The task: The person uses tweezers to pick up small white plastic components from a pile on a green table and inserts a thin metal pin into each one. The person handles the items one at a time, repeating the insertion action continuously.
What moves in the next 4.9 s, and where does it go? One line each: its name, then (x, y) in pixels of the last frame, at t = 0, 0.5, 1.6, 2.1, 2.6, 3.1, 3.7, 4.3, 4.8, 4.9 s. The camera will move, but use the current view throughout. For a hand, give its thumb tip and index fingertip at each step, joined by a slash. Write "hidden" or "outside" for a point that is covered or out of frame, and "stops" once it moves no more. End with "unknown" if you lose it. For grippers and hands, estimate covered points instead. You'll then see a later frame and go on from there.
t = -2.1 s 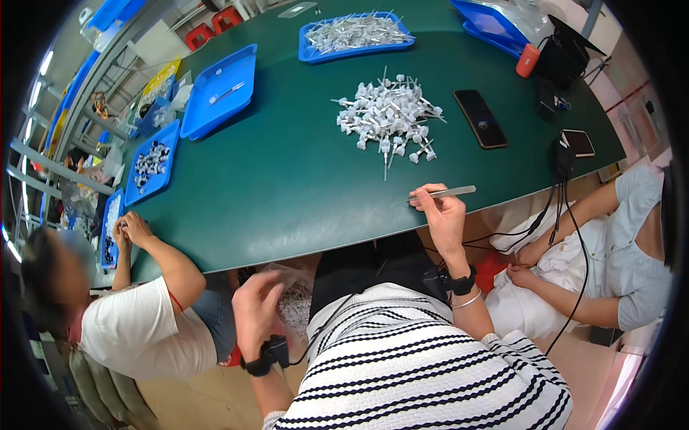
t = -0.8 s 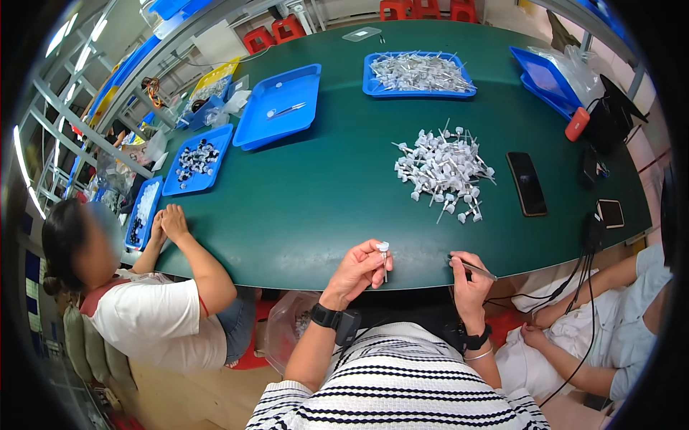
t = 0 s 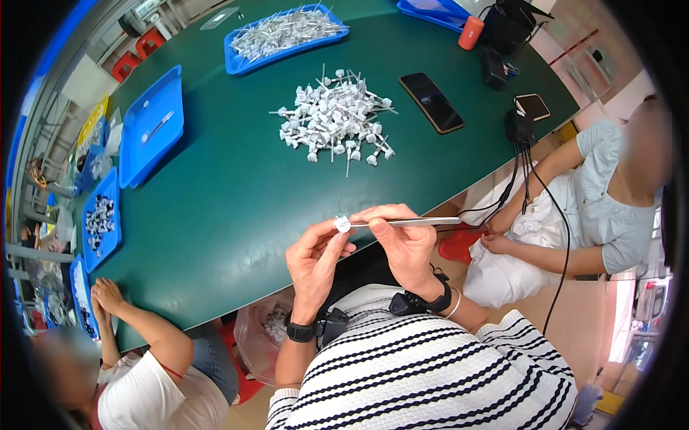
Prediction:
metal tweezers: (409, 221) (396, 219) (393, 214) (386, 216) (386, 216) (378, 212) (388, 208) (382, 204) stops
left hand: (343, 235)/(342, 220) (340, 231)/(338, 215) (341, 231)/(340, 216) (337, 233)/(340, 219) (337, 235)/(337, 220) (338, 234)/(330, 219) (334, 228)/(323, 217) stops
right hand: (372, 225)/(365, 213) (360, 221)/(353, 213) (356, 217)/(351, 212) (348, 219)/(347, 217) (348, 219)/(345, 218) (342, 217)/(343, 214) (353, 211)/(349, 207) stops

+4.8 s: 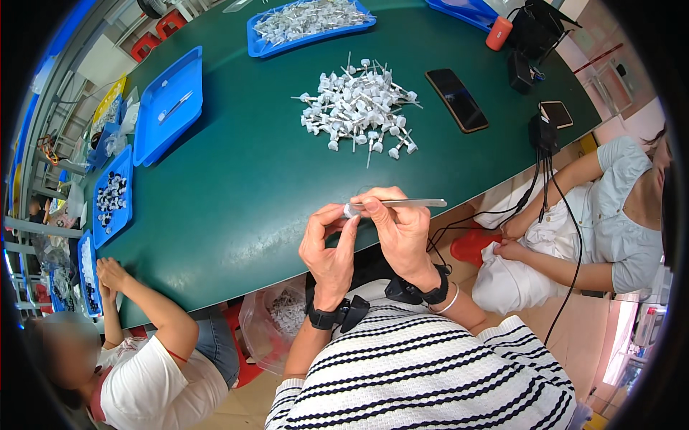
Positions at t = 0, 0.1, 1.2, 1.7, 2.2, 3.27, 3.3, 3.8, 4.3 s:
metal tweezers: (401, 203) (401, 204) (396, 200) (394, 199) (394, 202) (403, 209) (406, 207) (401, 209) (380, 218)
white plastic component with metal shaft: (351, 211) (350, 212) (347, 214) (347, 212) (345, 213) (331, 211) (333, 211) (341, 213) (327, 220)
left hand: (354, 218)/(341, 209) (353, 220)/(341, 210) (352, 221)/(340, 208) (350, 220)/(339, 210) (347, 220)/(334, 207) (336, 217)/(326, 199) (335, 217)/(326, 197) (342, 219)/(340, 201) (334, 223)/(329, 209)
right hand: (367, 201)/(361, 198) (368, 203)/(362, 199) (360, 200)/(360, 202) (359, 200)/(358, 202) (359, 200)/(358, 203) (361, 203)/(361, 200) (367, 200)/(366, 198) (367, 210)/(360, 203) (348, 218)/(341, 218)

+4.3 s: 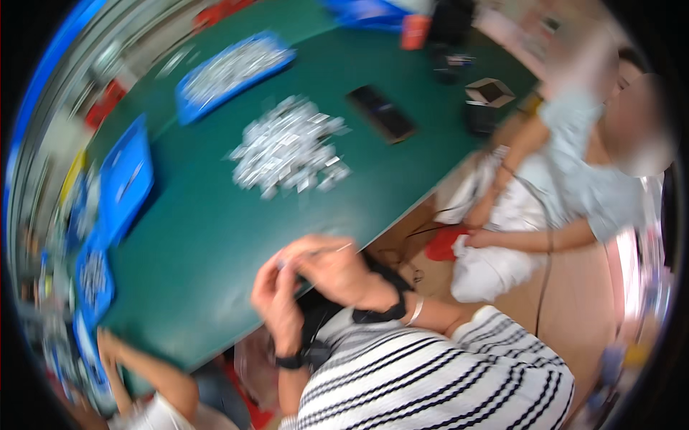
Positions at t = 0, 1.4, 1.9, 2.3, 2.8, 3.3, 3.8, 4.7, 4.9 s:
metal tweezers: (323, 252) (321, 217) (340, 213) (322, 248) (312, 246) (315, 244) (318, 243) (326, 247) (322, 246)
white plastic component with metal shaft: hidden hidden (277, 243) (276, 270) (279, 264) (280, 262) (282, 261) stops
left hand: (288, 264)/(281, 252) (244, 210)/(256, 195) (277, 243)/(273, 234) (277, 280)/(271, 264) (285, 272)/(275, 258) (287, 270)/(277, 259) (289, 270)/(279, 258) stops
right hand: (293, 259)/(287, 260) (306, 226)/(308, 226) (321, 221)/(319, 223) (296, 262)/(287, 259) (288, 256)/(282, 253) (289, 255)/(283, 252) stops

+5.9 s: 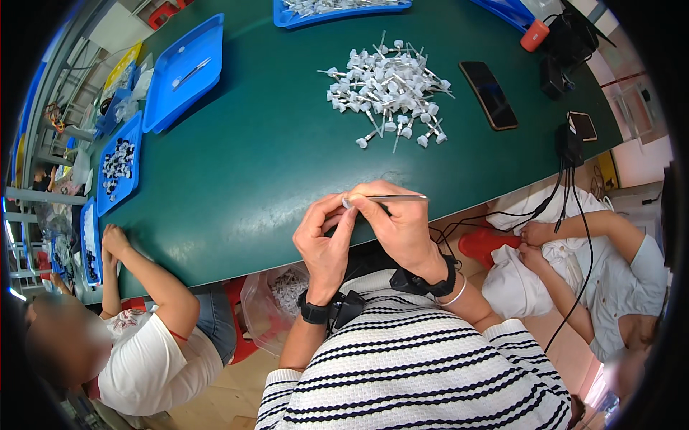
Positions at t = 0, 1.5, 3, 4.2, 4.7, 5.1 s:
metal tweezers: (390, 198) (405, 198) (396, 192) (411, 199) (411, 201) (434, 195)
right hand: (356, 197)/(355, 197) (370, 194)/(365, 191) (362, 191)/(363, 195) (373, 195)/(367, 193) (374, 197)/(369, 197) (405, 190)/(394, 184)

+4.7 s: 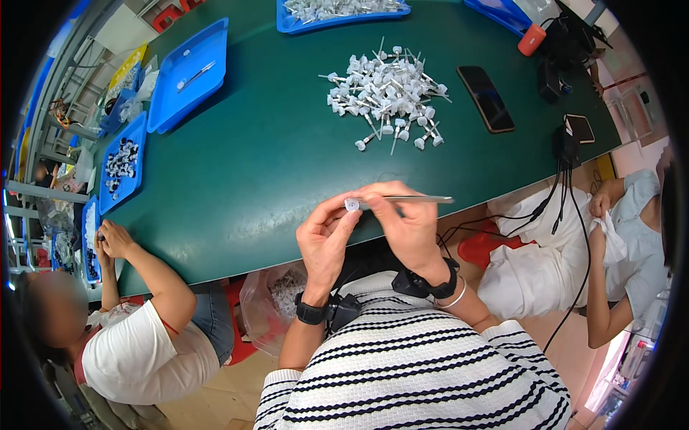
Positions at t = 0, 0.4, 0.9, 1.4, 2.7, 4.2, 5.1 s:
metal tweezers: (407, 199) (430, 194) (442, 184) (420, 186) (417, 197) (419, 198) (363, 201)
white plastic component with metal shaft: (361, 145) (361, 145) (361, 145) hidden (358, 202) (362, 201) (353, 198)
left hand: (355, 213)/(348, 192) (351, 220)/(345, 201) (310, 222)/(305, 197) (354, 160)/(359, 147) (361, 213)/(357, 194) (365, 211)/(362, 192) (346, 207)/(343, 203)
right hand: (371, 194)/(367, 195) (401, 188)/(391, 183) (414, 178)/(408, 183) (400, 182)/(399, 180) (380, 192)/(371, 190) (378, 194)/(375, 192) (355, 203)/(358, 205)

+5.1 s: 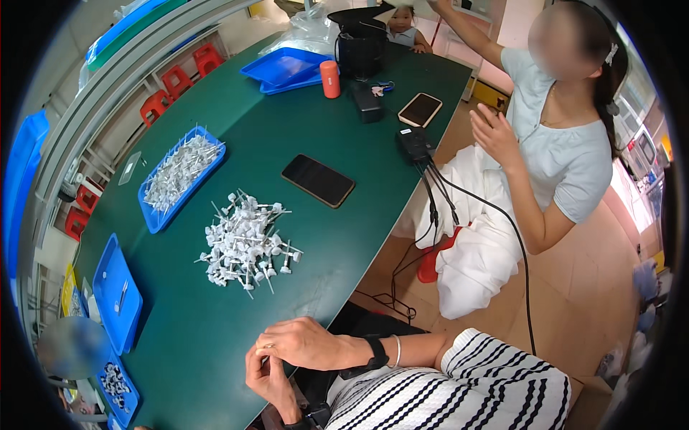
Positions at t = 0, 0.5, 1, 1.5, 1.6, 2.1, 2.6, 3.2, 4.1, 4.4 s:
metal tweezers: (271, 344) (302, 320) (294, 322) (297, 326) (297, 327) (299, 329) (301, 330) (303, 328) (296, 324) (299, 322)
right hand: (267, 349)/(271, 348) (275, 335)/(270, 331) stops

